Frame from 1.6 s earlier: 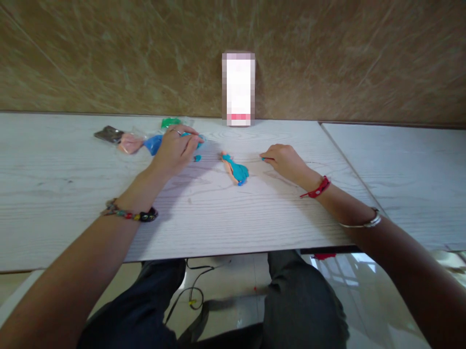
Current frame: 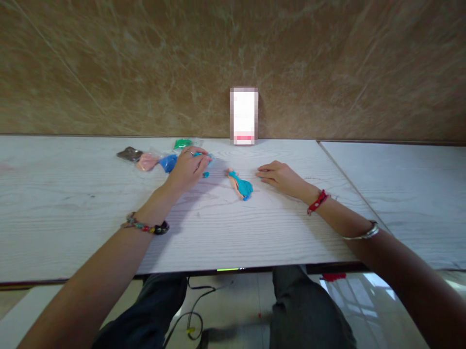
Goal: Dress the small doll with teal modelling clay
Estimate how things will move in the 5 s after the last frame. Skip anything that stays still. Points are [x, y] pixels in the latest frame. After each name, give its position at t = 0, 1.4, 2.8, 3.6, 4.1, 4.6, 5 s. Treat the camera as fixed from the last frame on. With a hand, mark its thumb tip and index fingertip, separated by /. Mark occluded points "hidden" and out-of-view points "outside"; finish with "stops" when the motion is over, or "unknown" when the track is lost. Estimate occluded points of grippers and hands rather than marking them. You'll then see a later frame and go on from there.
right hand: [263, 179]/[256, 176] [268, 183]/[257, 175] [272, 182]/[267, 183] [271, 183]/[270, 186] [271, 187]/[272, 190] [271, 187]/[269, 187] [271, 187]/[266, 184]

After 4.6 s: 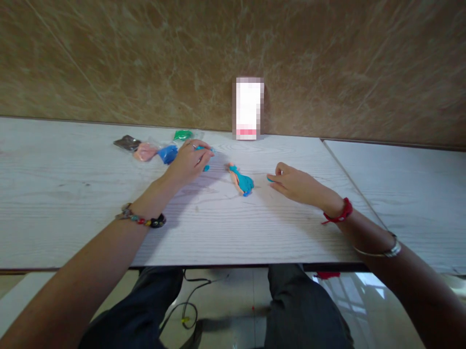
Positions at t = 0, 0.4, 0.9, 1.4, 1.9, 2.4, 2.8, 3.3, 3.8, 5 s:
right hand: [272, 185]/[270, 184] [272, 185]/[267, 181] [270, 179]/[274, 182] [274, 181]/[277, 184] [276, 178]/[271, 175] [269, 179]/[272, 181] [269, 176]/[270, 178] [275, 170]/[272, 176] [273, 173]/[268, 174] [276, 175]/[270, 173]

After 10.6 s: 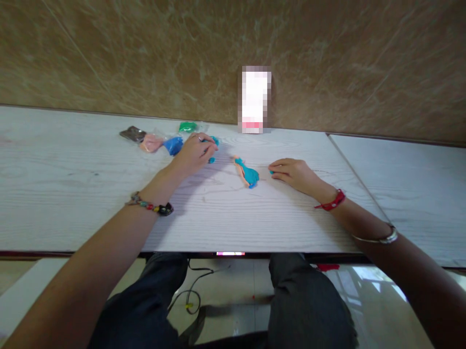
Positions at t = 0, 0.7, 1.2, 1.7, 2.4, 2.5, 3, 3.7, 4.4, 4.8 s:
right hand: [272, 175]/[266, 174] [273, 172]/[265, 169] [272, 179]/[265, 169] [270, 180]/[264, 167] [272, 181]/[263, 170] [272, 179]/[264, 168] [272, 176]/[264, 164] [271, 176]/[266, 171] [287, 175]/[269, 167] [289, 179]/[268, 173]

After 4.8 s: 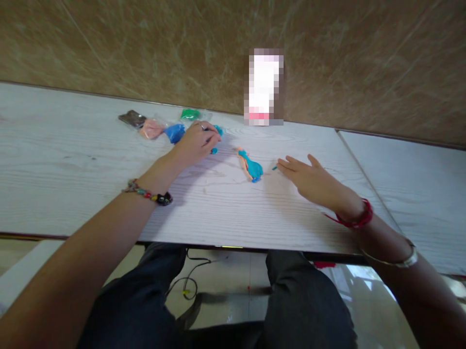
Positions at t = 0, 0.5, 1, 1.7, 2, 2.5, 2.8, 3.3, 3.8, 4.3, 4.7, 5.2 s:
small piece of teal modelling clay: [275, 168] [275, 162] [281, 167] [285, 167] [282, 166] [283, 164] [292, 163] [283, 164] stops
right hand: [294, 176]/[272, 168] [297, 176]/[277, 160] [302, 178]/[280, 164] [300, 168]/[283, 161] [297, 168]/[282, 164] [299, 166]/[283, 163] [296, 167]/[295, 171] [286, 166]/[277, 165] [285, 164]/[276, 166] [285, 162]/[279, 165] [282, 170]/[278, 172] [286, 166]/[281, 165]

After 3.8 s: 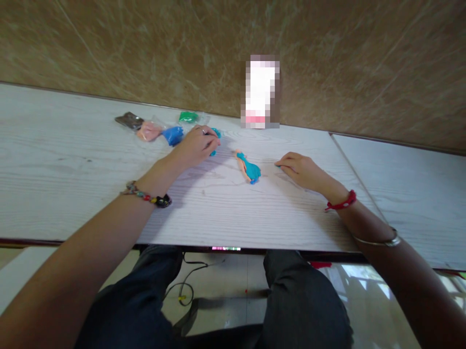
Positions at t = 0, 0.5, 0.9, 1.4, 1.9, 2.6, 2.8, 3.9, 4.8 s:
right hand: [282, 166]/[273, 168] [282, 164]/[276, 167] [279, 172]/[275, 174] [283, 168]/[278, 167] [282, 173]/[277, 170] [281, 168]/[276, 166] [282, 170]/[277, 166] [282, 176]/[278, 176] [285, 170]/[281, 175]

